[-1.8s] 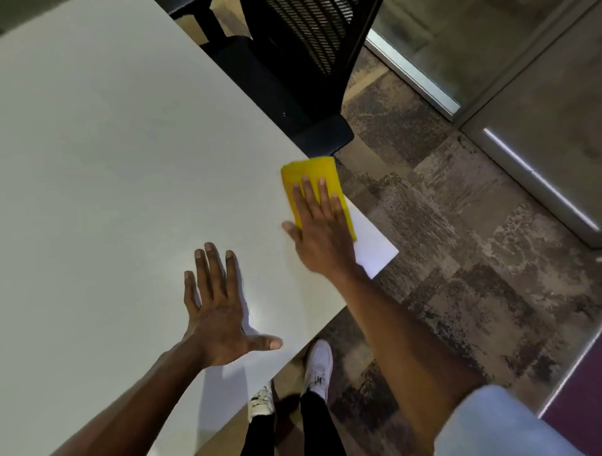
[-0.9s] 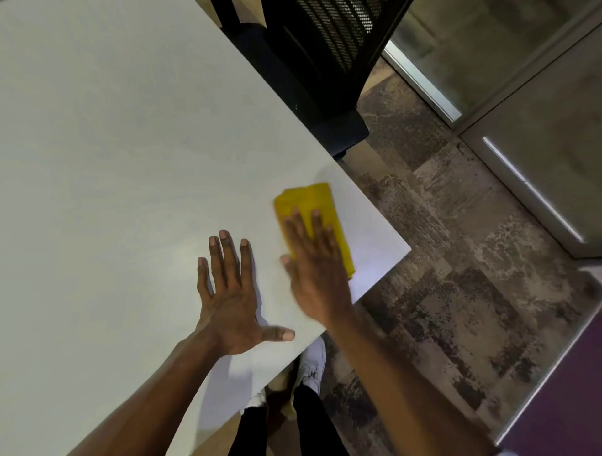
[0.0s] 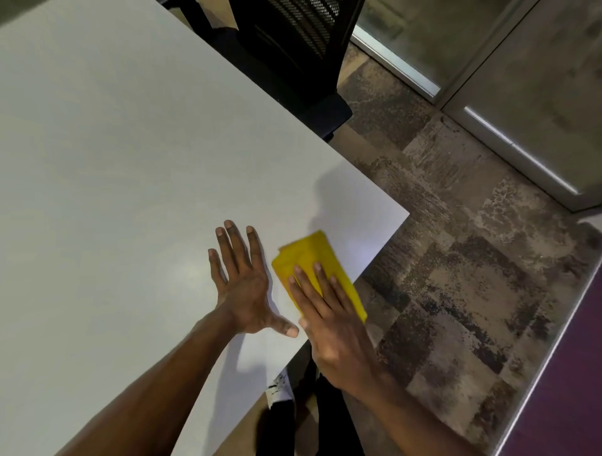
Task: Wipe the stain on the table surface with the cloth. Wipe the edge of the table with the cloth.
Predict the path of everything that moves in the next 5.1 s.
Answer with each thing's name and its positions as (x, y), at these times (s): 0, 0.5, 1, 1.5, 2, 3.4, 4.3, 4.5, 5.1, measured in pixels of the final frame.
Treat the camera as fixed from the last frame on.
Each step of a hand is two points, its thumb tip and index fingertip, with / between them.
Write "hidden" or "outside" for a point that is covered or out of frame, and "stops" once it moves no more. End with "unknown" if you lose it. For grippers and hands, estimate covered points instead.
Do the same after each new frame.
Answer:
yellow cloth: (313, 267) (345, 159) (245, 180) (288, 193) (376, 201) (349, 306) (354, 288) (358, 288) (386, 248)
left hand: (311, 331)/(248, 230) (311, 325)/(248, 229) (313, 318)/(247, 227) (311, 326)/(246, 227) (313, 327)/(248, 229) (361, 243)/(309, 198) (366, 238)/(325, 190) (373, 237)/(329, 191) (433, 254)/(334, 189)
right hand: (306, 316)/(297, 275) (326, 180)/(333, 146) (256, 215)/(232, 190) (285, 230)/(272, 194) (348, 222)/(366, 191) (338, 328)/(357, 305) (341, 312)/(355, 289) (347, 308)/(361, 285) (378, 268)/(384, 252)

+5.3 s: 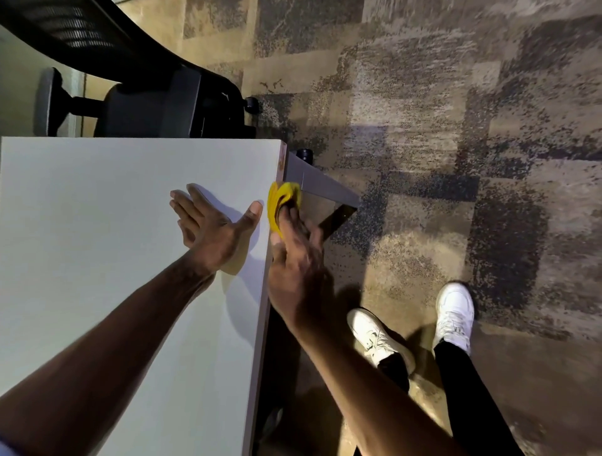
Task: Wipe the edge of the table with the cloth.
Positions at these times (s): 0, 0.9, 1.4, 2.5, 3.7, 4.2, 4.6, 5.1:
yellow cloth: (281, 202) (288, 146) (287, 146) (283, 176) (310, 199) (323, 131) (279, 141) (265, 136)
left hand: (264, 199)/(187, 187) (262, 192)/(188, 185) (269, 194)/(194, 186) (254, 183)/(195, 184) (253, 192)/(184, 184) (271, 158)/(195, 189) (270, 158)/(197, 191) (269, 152)/(198, 193)
right hand: (281, 234)/(285, 207) (285, 176)/(293, 142) (287, 181)/(296, 149) (279, 205)/(287, 177) (306, 178)/(306, 176) (322, 116)/(306, 125) (301, 142)/(276, 136) (294, 133)/(263, 133)

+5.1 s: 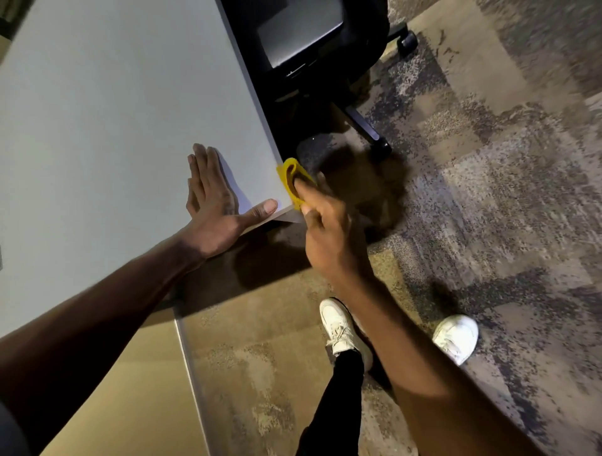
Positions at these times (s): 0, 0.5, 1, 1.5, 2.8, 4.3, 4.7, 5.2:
yellow cloth: (293, 181) (286, 172) (288, 181) (248, 74) (288, 216) (270, 226) (201, 256) (183, 260)
left hand: (277, 200)/(212, 149) (274, 203)/(212, 149) (278, 202)/(212, 147) (270, 192)/(208, 147) (281, 199)/(208, 149) (183, 214)/(155, 162) (186, 213)/(157, 164) (169, 217)/(166, 161)
right hand: (311, 207)/(297, 174) (304, 194)/(294, 166) (307, 205)/(294, 175) (257, 81)/(247, 58) (282, 224)/(303, 185) (260, 246)/(296, 211) (191, 279)/(214, 245) (169, 287)/(190, 259)

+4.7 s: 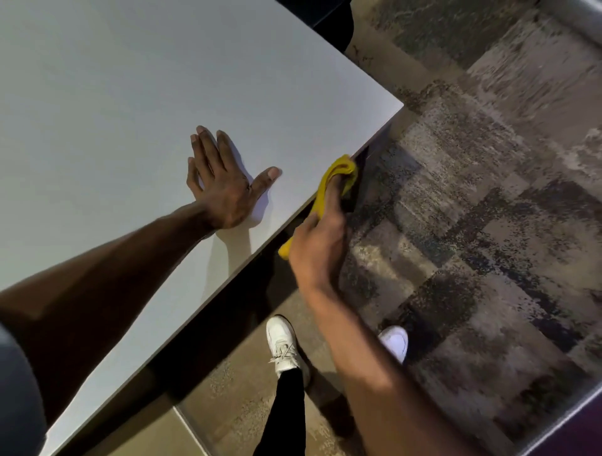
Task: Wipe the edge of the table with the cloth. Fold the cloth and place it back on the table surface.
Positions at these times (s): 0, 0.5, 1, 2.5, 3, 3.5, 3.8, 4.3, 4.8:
yellow cloth: (325, 191) (303, 206) (370, 148) (249, 420) outside outside outside outside outside
left hand: (274, 169)/(215, 136) (273, 165)/(218, 137) (274, 169)/(219, 137) (231, 405)/(223, 404) outside outside outside outside outside
right hand: (317, 222)/(337, 173) (287, 248)/(309, 201) (369, 171)/(394, 123) outside outside outside outside outside outside

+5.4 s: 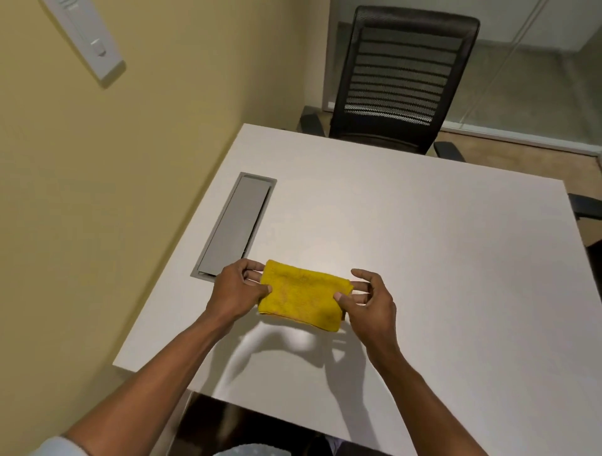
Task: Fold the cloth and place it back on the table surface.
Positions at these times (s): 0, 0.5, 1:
yellow cloth: (304, 295) (286, 245) (285, 244)
left hand: (268, 289)/(263, 272) (264, 242)/(255, 231) (264, 250)/(259, 220)
right hand: (337, 295)/(352, 272) (318, 252)/(314, 241) (306, 248)/(316, 242)

